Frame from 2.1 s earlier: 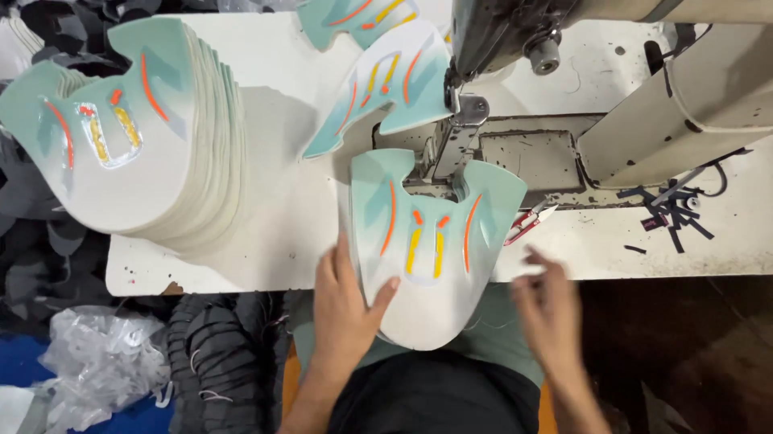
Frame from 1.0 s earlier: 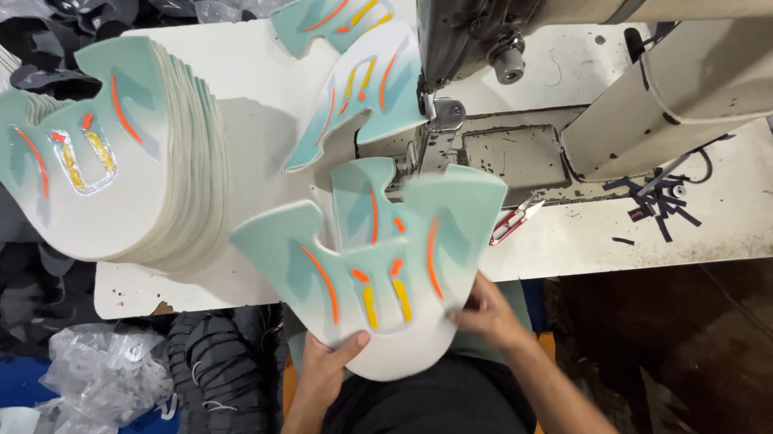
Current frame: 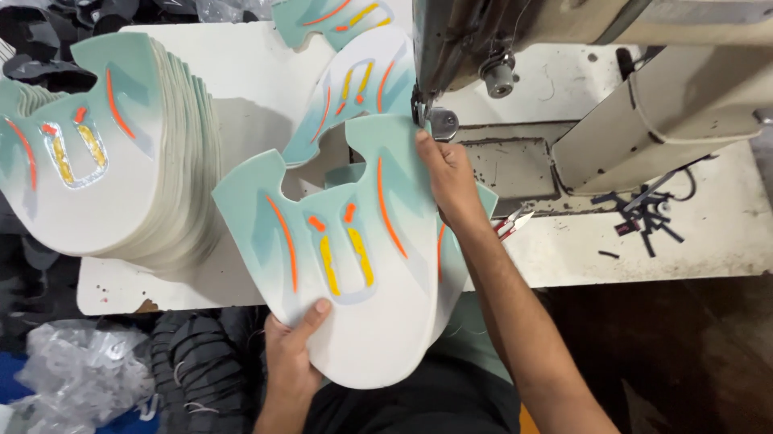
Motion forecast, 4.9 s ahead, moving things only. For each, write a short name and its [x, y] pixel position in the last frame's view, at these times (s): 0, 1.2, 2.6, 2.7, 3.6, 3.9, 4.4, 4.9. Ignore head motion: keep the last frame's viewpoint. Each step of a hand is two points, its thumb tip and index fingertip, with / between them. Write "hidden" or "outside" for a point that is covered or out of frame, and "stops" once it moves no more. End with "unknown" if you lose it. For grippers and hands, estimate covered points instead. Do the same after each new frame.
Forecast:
mint and white shoe upper: [356, 87] [356, 87] [356, 87] [356, 87] [377, 18] [377, 41] [431, 40] [431, 40]
mint and white shoe upper: [342, 253] [351, 239] [342, 236] [343, 231] [352, 249] [347, 245] [350, 223] [348, 164]
metal sewing machine lever: [765, 117] [765, 117] [768, 104] [738, 124] hidden hidden outside outside
left hand: [325, 303]/[323, 276] [346, 292]/[334, 267] [327, 283]/[318, 257] [330, 284]/[320, 256] [338, 292]/[328, 269] [326, 287]/[316, 259] [330, 264]/[317, 235] [332, 206]/[314, 180]
right hand: [423, 137]/[426, 172] [575, 86]/[588, 53] [729, 120]/[770, 92] [703, 140]/[747, 109] [398, 81]/[409, 59] [442, 94]/[438, 88] [436, 214]/[425, 228] [439, 154]/[426, 172]

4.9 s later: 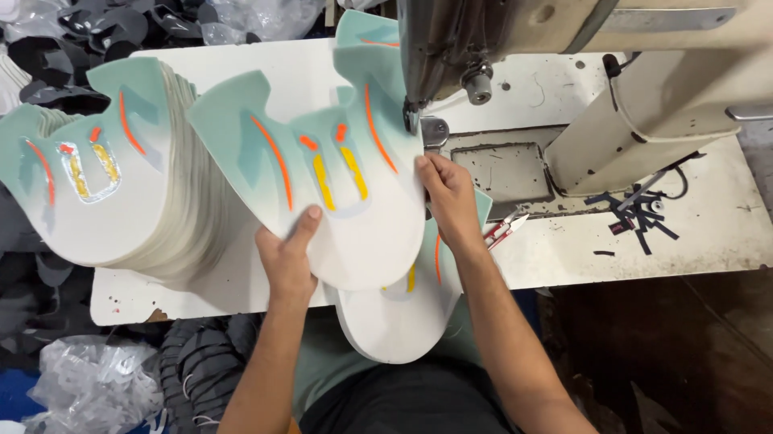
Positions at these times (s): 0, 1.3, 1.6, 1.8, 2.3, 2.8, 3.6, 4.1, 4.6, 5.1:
mint and white shoe upper: [335, 171] [287, 128] [301, 161] [302, 150] [311, 197] [313, 209] [321, 214] [338, 209] [344, 192] [341, 159]
left hand: [316, 210]/[302, 186] [327, 185]/[319, 171] [363, 225]/[345, 211] [345, 265]/[349, 239] [312, 298]/[346, 274] [322, 311]/[310, 283] [351, 322]/[349, 298] [397, 303]/[399, 286] [351, 288]/[361, 261] [381, 237]/[355, 204]
right hand: [421, 161]/[410, 178] [425, 151]/[406, 170] [394, 180]/[385, 169] [403, 176]/[392, 170] [389, 208]/[388, 202] [384, 189]/[374, 197] [404, 182]/[391, 200] [414, 154]/[405, 177] [413, 157]/[405, 176] [413, 163]/[403, 175]

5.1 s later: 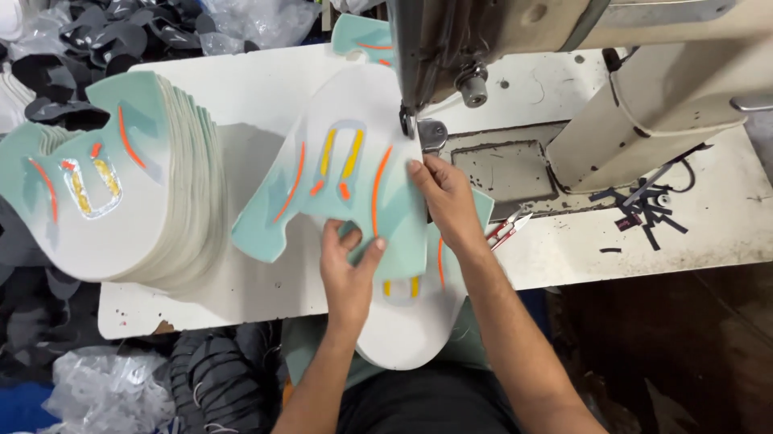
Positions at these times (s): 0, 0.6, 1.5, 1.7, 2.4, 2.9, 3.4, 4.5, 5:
mint and white shoe upper: [338, 163] [333, 110] [351, 93] [347, 103] [347, 103] [347, 103] [347, 103] [360, 66] [359, 67]
mint and white shoe upper: [405, 287] [405, 287] [405, 287] [405, 287] [380, 259] [344, 277] [347, 250] [342, 261] [335, 232]
metal sewing machine lever: [754, 104] [754, 104] [729, 102] [741, 93] stops
left hand: [384, 239]/[356, 208] [380, 164]/[353, 140] [348, 136]/[342, 123] [346, 259]/[316, 240] [380, 318]/[326, 285] [343, 349]/[335, 316] [338, 318]/[330, 289] [343, 312]/[337, 290] [344, 307]/[343, 287]
right hand: [413, 163]/[404, 175] [419, 183]/[410, 194] [684, 116]/[743, 90] [541, 253]/[541, 240] [430, 293]/[439, 258] [416, 180]/[402, 193] [413, 151]/[406, 176] [400, 105]/[399, 82] [559, 121]/[566, 94]

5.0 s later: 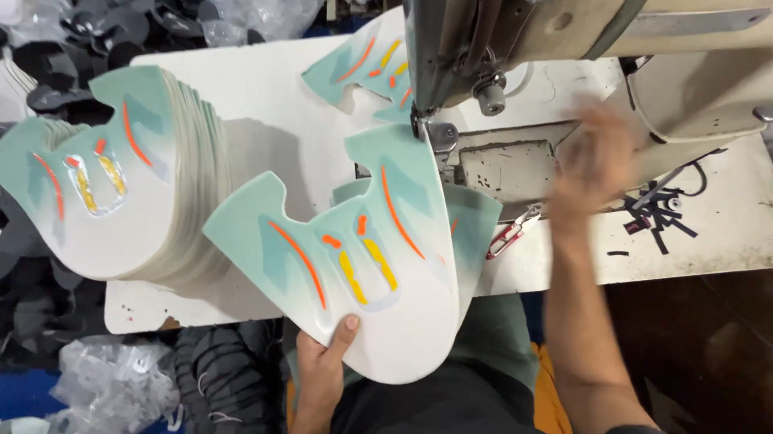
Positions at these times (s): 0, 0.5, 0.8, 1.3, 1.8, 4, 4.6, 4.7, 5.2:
mint and white shoe upper: [377, 66] [377, 66] [376, 71] [377, 23] [394, 35] stops
mint and white shoe upper: [360, 263] [358, 270] [368, 266] [358, 259] [352, 234] [353, 254] [357, 249] [350, 253] [348, 249]
metal sewing machine lever: [765, 113] [761, 120] [770, 121] outside outside stops
left hand: [354, 317]/[352, 296] [350, 318]/[341, 292] [359, 316]/[354, 293] [342, 311]/[334, 288] [335, 275]/[322, 247] [362, 325]/[345, 290] [354, 309]/[349, 284] stops
right hand: [583, 133]/[592, 104] [712, 120]/[768, 96] [415, 148]/[404, 121] [449, 71]/[447, 70] [440, 222]/[426, 237] outside/[757, 173] [492, 132]/[475, 124] [469, 128]/[462, 127] [457, 130]/[457, 141]

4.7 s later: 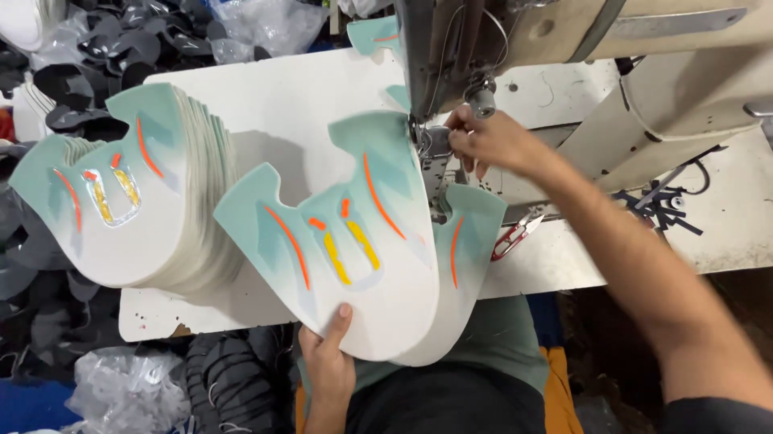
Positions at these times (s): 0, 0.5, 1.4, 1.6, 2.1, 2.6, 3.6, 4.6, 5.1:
mint and white shoe upper: [344, 247] [342, 244] [339, 236] [339, 240] [333, 237] [337, 239] [328, 259] [277, 269] [259, 275]
red thread snips: [516, 235] [516, 235] [534, 219] [548, 219] [473, 192] [457, 170] [495, 226] [513, 223] [533, 220]
small metal bobbin cover: [440, 139] [431, 135] [492, 174] stops
left hand: [344, 305]/[341, 281] [344, 302]/[342, 280] [335, 292]/[330, 271] [333, 295]/[330, 273] [327, 298]/[317, 270] [332, 298]/[324, 271] [320, 321]/[317, 300] [269, 324]/[261, 300] [248, 331]/[239, 303]
right hand: [456, 125]/[450, 125] [445, 127]/[446, 138] [524, 239]/[543, 214] [545, 226]/[543, 217] [476, 174]/[462, 199] [454, 150]/[448, 176] [503, 194]/[487, 213] [490, 215]/[486, 205] [427, 215]/[417, 234]

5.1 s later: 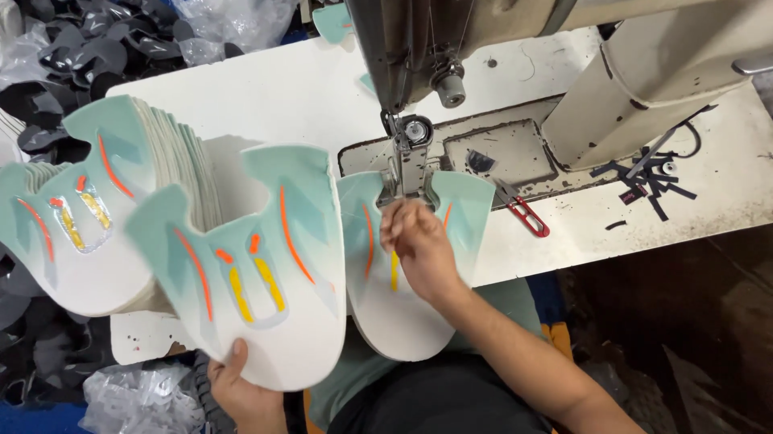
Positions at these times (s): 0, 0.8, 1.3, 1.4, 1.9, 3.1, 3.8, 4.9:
mint and white shoe upper: [251, 283] [327, 233] [321, 230] stops
red thread snips: [522, 210] [513, 208] [513, 230] [502, 235] [423, 195] [445, 125] [440, 122] [407, 144]
left hand: [242, 341]/[233, 313] [316, 289]/[285, 272] [409, 172]/[397, 179] [392, 185]/[390, 190] [376, 212]/[381, 216] [384, 258]/[372, 241] [416, 266]/[384, 230] [400, 142]/[399, 137]
right hand: [414, 211]/[405, 232] [507, 216]/[512, 194] [521, 216]/[510, 216] [503, 216]/[487, 217] [423, 175]/[421, 203] [439, 132]/[454, 119] [439, 137]/[449, 132] [451, 162]/[425, 129]

